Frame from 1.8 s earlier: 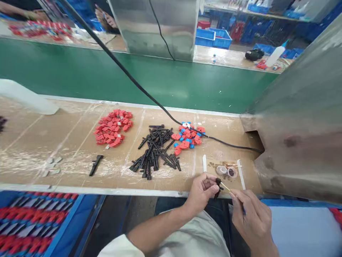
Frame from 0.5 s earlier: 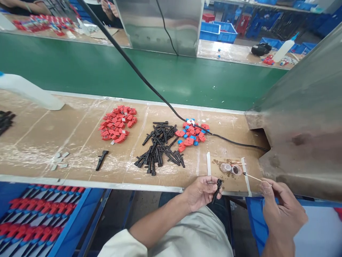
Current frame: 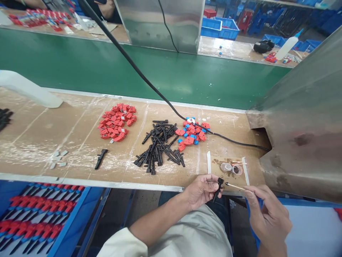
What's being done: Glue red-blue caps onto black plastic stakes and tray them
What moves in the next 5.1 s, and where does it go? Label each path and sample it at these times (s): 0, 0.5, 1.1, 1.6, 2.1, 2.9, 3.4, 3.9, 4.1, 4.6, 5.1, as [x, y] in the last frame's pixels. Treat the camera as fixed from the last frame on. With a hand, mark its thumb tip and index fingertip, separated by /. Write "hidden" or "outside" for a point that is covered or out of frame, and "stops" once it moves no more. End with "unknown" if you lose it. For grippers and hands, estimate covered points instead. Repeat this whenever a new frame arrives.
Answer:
black plastic stake: [218, 189] [218, 189] [216, 188] [206, 184] [188, 178] [196, 180] [201, 182] [200, 183] [200, 182] [198, 184] [198, 180]
wooden glue swab: [237, 187] [227, 188] [254, 175] [240, 165] [238, 173] stops
red-blue plastic cap: hidden hidden hidden hidden hidden [210, 173] [214, 177] [210, 177] [208, 177] [204, 186] [205, 185]
left hand: [221, 187]/[219, 183] [223, 184]/[219, 181] [220, 186]/[217, 181] [207, 182]/[207, 177] [186, 175]/[189, 170] [197, 178]/[196, 172] [205, 182]/[202, 176] [205, 182]/[199, 176] [205, 184]/[200, 177] [200, 185]/[199, 182] [197, 193]/[203, 179]
right hand: [249, 190]/[245, 191] [233, 192]/[227, 190] [258, 179]/[252, 176] [239, 165]/[238, 160] [190, 141]/[185, 138] [212, 173]/[207, 166] [216, 174]/[209, 168] [212, 176]/[207, 166] [211, 177]/[207, 166] [201, 191]/[200, 173] [202, 190]/[202, 177]

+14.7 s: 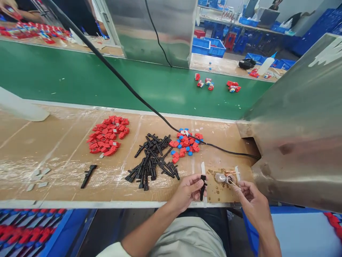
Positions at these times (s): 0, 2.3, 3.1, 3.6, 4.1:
wooden glue swab: [235, 186] [234, 177] stops
black plastic stake: [203, 188] [196, 185] [195, 189] stops
left hand: [206, 182]/[208, 181] [196, 181]/[199, 178] [197, 192]/[203, 186] [196, 189]/[200, 185] [196, 191]/[201, 188]
right hand: [233, 186]/[235, 185] [237, 181]/[239, 180] [233, 180]/[234, 178] stops

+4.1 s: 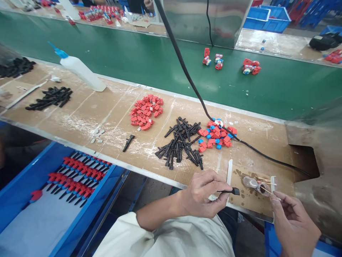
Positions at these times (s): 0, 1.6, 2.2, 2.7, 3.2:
wooden glue swab: [270, 193] [280, 198] [285, 203] [287, 200] [285, 214]
black plastic stake: [227, 191] [232, 198] [235, 199] [245, 204] [254, 214]
left hand: [226, 193]/[235, 193] [236, 192]/[234, 194] [245, 201]/[238, 195] [254, 206]/[248, 202] [263, 214]/[252, 204]
right hand: [272, 195]/[273, 193] [287, 201]/[280, 200] [291, 201]/[286, 204] [296, 197]/[292, 208] [300, 216]/[295, 223]

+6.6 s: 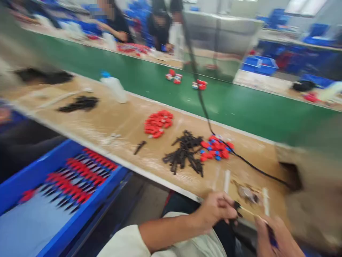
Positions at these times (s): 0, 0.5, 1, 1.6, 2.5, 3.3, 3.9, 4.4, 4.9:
wooden glue swab: [248, 212] [248, 222] [249, 225] [246, 224] [266, 230] [267, 205] stops
black plastic stake: [236, 210] [235, 219] [233, 221] [230, 226] [227, 223] [219, 206] [208, 190] [207, 190] [213, 196]
red-blue plastic cap: hidden hidden hidden hidden hidden hidden [234, 164] [232, 194] [237, 208]
left hand: [244, 219]/[236, 209] [244, 221]/[234, 214] [240, 221]/[232, 215] [240, 227]/[232, 220] [232, 220]/[227, 216] [221, 203]/[221, 200] [209, 187]/[210, 184] [209, 186]/[209, 185] [218, 192]/[216, 190]
right hand: [256, 218]/[257, 217] [252, 226]/[247, 232] [259, 236]/[250, 231] [254, 231]/[248, 234] [281, 236]/[274, 240] [276, 208]/[280, 200] [227, 159]/[231, 164] [238, 194]/[229, 193] [241, 213]/[231, 197]

